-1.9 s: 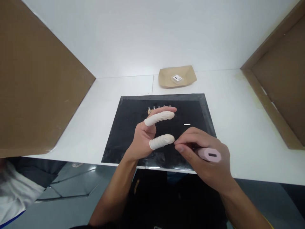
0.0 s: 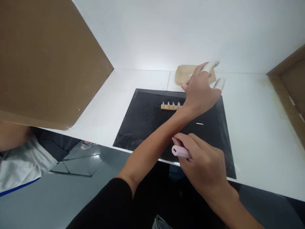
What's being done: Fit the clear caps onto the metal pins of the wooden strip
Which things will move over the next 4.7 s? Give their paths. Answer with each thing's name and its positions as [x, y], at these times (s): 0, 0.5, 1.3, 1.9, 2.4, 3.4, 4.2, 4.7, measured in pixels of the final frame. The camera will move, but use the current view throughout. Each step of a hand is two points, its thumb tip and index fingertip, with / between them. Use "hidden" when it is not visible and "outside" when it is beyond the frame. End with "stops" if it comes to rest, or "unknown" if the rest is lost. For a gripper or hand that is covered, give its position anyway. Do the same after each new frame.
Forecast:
pink pen-shaped tool: [182, 151] [196, 147] [205, 120] [206, 116] [199, 117] [198, 119] [203, 116] [203, 116]
left hand: [218, 80]/[222, 65] [216, 77]/[219, 61] [159, 115]/[159, 102] [165, 111]/[167, 98] [169, 112]/[168, 98] [168, 110]/[169, 99] [164, 108]/[164, 103] [165, 108]/[165, 106]
right hand: [178, 139]/[175, 139] [193, 139]/[191, 136] [199, 107]/[190, 122] [196, 125]/[193, 119] [192, 122]/[188, 119] [190, 129]/[188, 121] [194, 124]/[192, 118] [194, 123]/[193, 118]

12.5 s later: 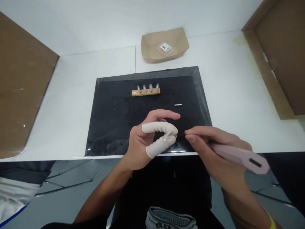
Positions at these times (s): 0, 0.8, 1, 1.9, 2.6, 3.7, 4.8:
pink pen-shaped tool: [234, 155] [258, 163] [213, 205] [182, 175] [229, 155] [235, 172] [234, 175]
clear cap on metal pin: [170, 132] [172, 130] [182, 115] [199, 69] [188, 103] [171, 137] [171, 138]
left hand: [178, 138]/[179, 137] [177, 134]/[178, 133] [183, 121]/[184, 119] [193, 70]/[176, 106] [192, 111]/[192, 115] [177, 143]/[181, 141] [178, 143]/[182, 141]
right hand: [186, 134]/[183, 134] [199, 136]/[198, 134] [169, 155]/[161, 157] [167, 154]/[157, 145] [194, 131]/[195, 121] [183, 135]/[177, 133] [184, 138]/[179, 136]

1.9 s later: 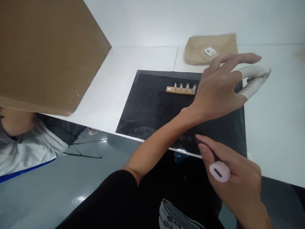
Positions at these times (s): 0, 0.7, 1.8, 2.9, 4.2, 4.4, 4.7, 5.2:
pink pen-shaped tool: [219, 170] [281, 166] [298, 178] [297, 181] outside outside outside [194, 162]
clear cap on metal pin: [267, 74] [251, 102] [223, 130] [221, 131] [220, 130] [219, 129] [252, 110] outside
left hand: [256, 75]/[223, 106] [255, 111]/[253, 115] [228, 137]/[235, 135] [228, 138]/[233, 137] [226, 136]/[230, 136] [223, 134]/[227, 136] [248, 113]/[252, 114] [272, 76]/[276, 84]
right hand: [200, 149]/[195, 137] [237, 135]/[240, 125] [231, 133]/[226, 129] [232, 136]/[228, 133] [249, 137]/[247, 139] [262, 141]/[262, 142] [252, 143]/[250, 143] [206, 144]/[195, 131]

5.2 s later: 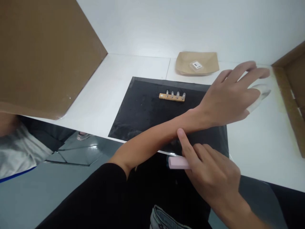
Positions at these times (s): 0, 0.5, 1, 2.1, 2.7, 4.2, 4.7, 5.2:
pink pen-shaped tool: [181, 163] [238, 172] [235, 155] [247, 164] [244, 159] [207, 151] [205, 131] [223, 136]
clear cap on metal pin: [266, 94] [258, 90] [266, 81] [271, 84] [271, 86] [251, 46] [266, 43] [232, 68]
left hand: [240, 90]/[245, 96] [246, 85]/[238, 94] [253, 84]/[246, 92] [260, 88]/[256, 92] [259, 90]/[256, 95] [239, 55]/[244, 62] [251, 51]/[258, 56] unknown
right hand: [191, 146]/[182, 134] [202, 147]/[199, 136] [201, 143]/[194, 133] [220, 156]/[197, 136] [228, 157]/[202, 136] [192, 138]/[196, 118] [183, 127]/[191, 124] [198, 132]/[208, 120]

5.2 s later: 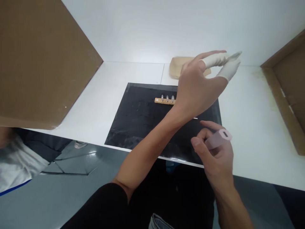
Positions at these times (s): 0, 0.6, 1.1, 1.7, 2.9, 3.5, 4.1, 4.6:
pink pen-shaped tool: [217, 139] [231, 129] [226, 141] [209, 151] [228, 180] [208, 154] [204, 153] [207, 154]
clear cap on metal pin: [220, 73] [197, 93] [192, 91] [174, 119] [165, 149] [168, 141] [170, 138] [173, 138]
right hand: [192, 137]/[202, 124] [219, 134]/[221, 123] [228, 143]/[216, 136] [201, 154]/[200, 150] [193, 159]/[192, 158] [176, 146]/[176, 137] [175, 142]/[174, 138] [179, 140]/[177, 143]

